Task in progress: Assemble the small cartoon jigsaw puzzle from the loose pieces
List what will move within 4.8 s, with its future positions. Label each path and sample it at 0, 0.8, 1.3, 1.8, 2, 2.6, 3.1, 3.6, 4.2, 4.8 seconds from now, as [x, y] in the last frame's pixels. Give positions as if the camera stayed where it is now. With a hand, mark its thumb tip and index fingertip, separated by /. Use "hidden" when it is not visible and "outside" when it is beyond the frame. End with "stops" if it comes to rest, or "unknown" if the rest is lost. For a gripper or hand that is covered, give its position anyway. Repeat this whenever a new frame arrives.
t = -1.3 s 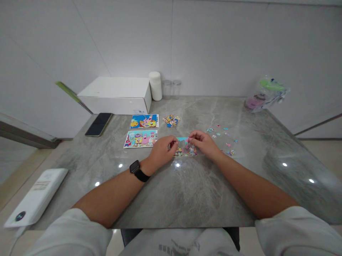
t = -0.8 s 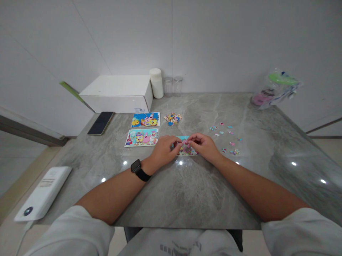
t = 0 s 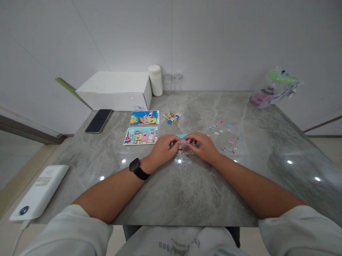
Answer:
pink jigsaw piece: [183, 142] [190, 136] [191, 133] [191, 134] [191, 134] [189, 137] [189, 138] [190, 137] [205, 142] [205, 141]
left hand: [180, 143]/[180, 145] [177, 142]/[179, 140] [187, 156]/[190, 148] [187, 157]/[190, 148] [187, 157]/[190, 148] [180, 146]/[181, 138] stops
right hand: [186, 144]/[184, 140] [192, 137]/[190, 136] [193, 135]/[192, 133] [193, 136]/[191, 134] [193, 136]/[191, 134] [190, 139]/[188, 138] [189, 139]/[188, 138] [191, 137]/[188, 136] [206, 142]/[207, 142] [219, 134]/[217, 133]

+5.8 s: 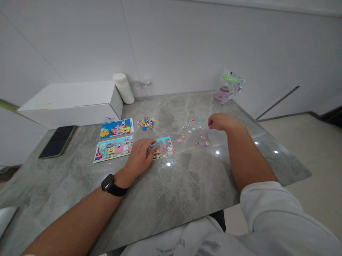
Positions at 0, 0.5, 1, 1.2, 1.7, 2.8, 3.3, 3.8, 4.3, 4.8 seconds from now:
yellow and pink jigsaw piece: [183, 135] [183, 135] [183, 135] [183, 135] [184, 136] [157, 136] [151, 141] [153, 145] [159, 144] [158, 146]
left hand: [154, 148]/[156, 143] [154, 148]/[156, 143] [153, 147]/[155, 142] [153, 147]/[155, 142] [150, 146]/[154, 140] [152, 145]/[153, 142] [149, 142]/[148, 145] [154, 146]/[153, 148] [161, 161]/[163, 159] [163, 168]/[164, 163]
right hand: [211, 128]/[209, 128] [213, 125]/[211, 125] [188, 135]/[182, 133] [186, 136]/[181, 135] [188, 137]/[186, 137] [157, 135]/[161, 132] [152, 143]/[156, 140] [158, 146]/[154, 144] [161, 143]/[160, 143] [161, 146]/[159, 145]

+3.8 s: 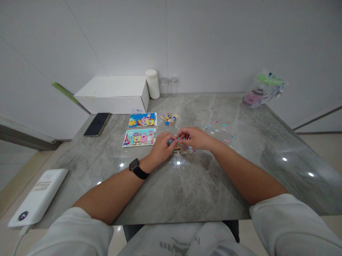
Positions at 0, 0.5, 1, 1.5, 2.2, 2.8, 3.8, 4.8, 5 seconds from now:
light blue jigsaw piece: [224, 129] [224, 129] [224, 129] [224, 129] [224, 129] [224, 129] [224, 129] [217, 130] [216, 129]
left hand: [177, 141]/[176, 143] [182, 156]/[184, 155] [183, 163]/[184, 159] [180, 163]/[182, 158] [177, 164]/[181, 159] [175, 161]/[181, 159] [190, 172]/[180, 174] [192, 175]/[180, 176] [192, 175]/[180, 176]
right hand: [181, 142]/[177, 139] [183, 140]/[181, 139] [182, 142]/[180, 142] [181, 142]/[179, 142] [183, 136]/[181, 137] [217, 107]/[214, 107] [229, 123]/[227, 122] [219, 133]/[216, 132] [219, 132]/[217, 131]

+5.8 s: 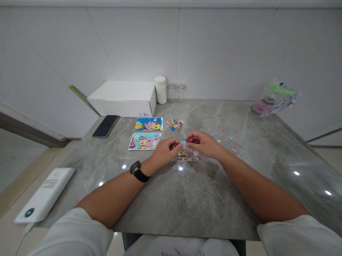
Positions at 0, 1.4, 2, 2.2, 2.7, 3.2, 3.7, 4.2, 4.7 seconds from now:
light blue jigsaw piece: [184, 143] [179, 143] [180, 142] [181, 141] [182, 142] [178, 143] [172, 145] stops
left hand: [182, 145]/[180, 149] [177, 139]/[176, 144] [179, 141]/[177, 146] [179, 141]/[177, 145] [169, 135]/[166, 139] [167, 142]/[170, 142] [168, 143]/[170, 143] stops
right hand: [185, 146]/[186, 143] [184, 144]/[183, 142] [183, 145]/[182, 143] [183, 145]/[182, 142] [183, 145]/[181, 142] [180, 146]/[178, 143] [174, 147]/[173, 144] stops

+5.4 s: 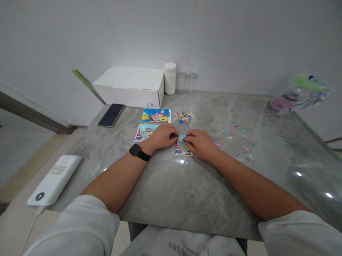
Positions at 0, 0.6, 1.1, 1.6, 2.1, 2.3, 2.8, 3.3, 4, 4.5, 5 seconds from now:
magenta and white jigsaw piece: [236, 127] [236, 127] [236, 127] [236, 127] [236, 127] [236, 127] [236, 127] [235, 128] [217, 127] [211, 132] [199, 142]
left hand: [178, 139]/[178, 138] [178, 136]/[179, 136] [179, 139]/[180, 137] [180, 139]/[180, 137] [180, 133]/[178, 136] [179, 132]/[176, 135] [179, 132]/[176, 136] [179, 132]/[176, 136] [187, 138]/[185, 142] [200, 170]/[201, 165] [201, 169]/[202, 162]
right hand: [186, 143]/[183, 141] [186, 144]/[182, 143] [186, 144]/[182, 144] [186, 143]/[182, 142] [247, 112]/[243, 111] [262, 114]/[259, 114] [238, 126]/[238, 123] [235, 128]/[234, 128] [217, 127]/[218, 126] [211, 132]/[209, 133] [201, 142]/[197, 143]

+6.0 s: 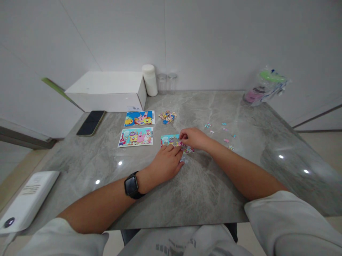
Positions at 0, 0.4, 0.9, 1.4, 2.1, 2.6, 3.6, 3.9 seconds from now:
left hand: [184, 164]/[183, 153] [183, 163]/[184, 153] [184, 163]/[184, 152] [183, 162]/[183, 153] [183, 162]/[183, 153] [183, 161]/[183, 152] [171, 139]/[162, 151] [169, 137]/[160, 149]
right hand: [183, 141]/[180, 140] [182, 141]/[180, 140] [182, 141]/[180, 140] [188, 138]/[187, 138] [187, 141]/[184, 140] [187, 138]/[184, 137] [208, 125]/[206, 126] [202, 139]/[202, 138]

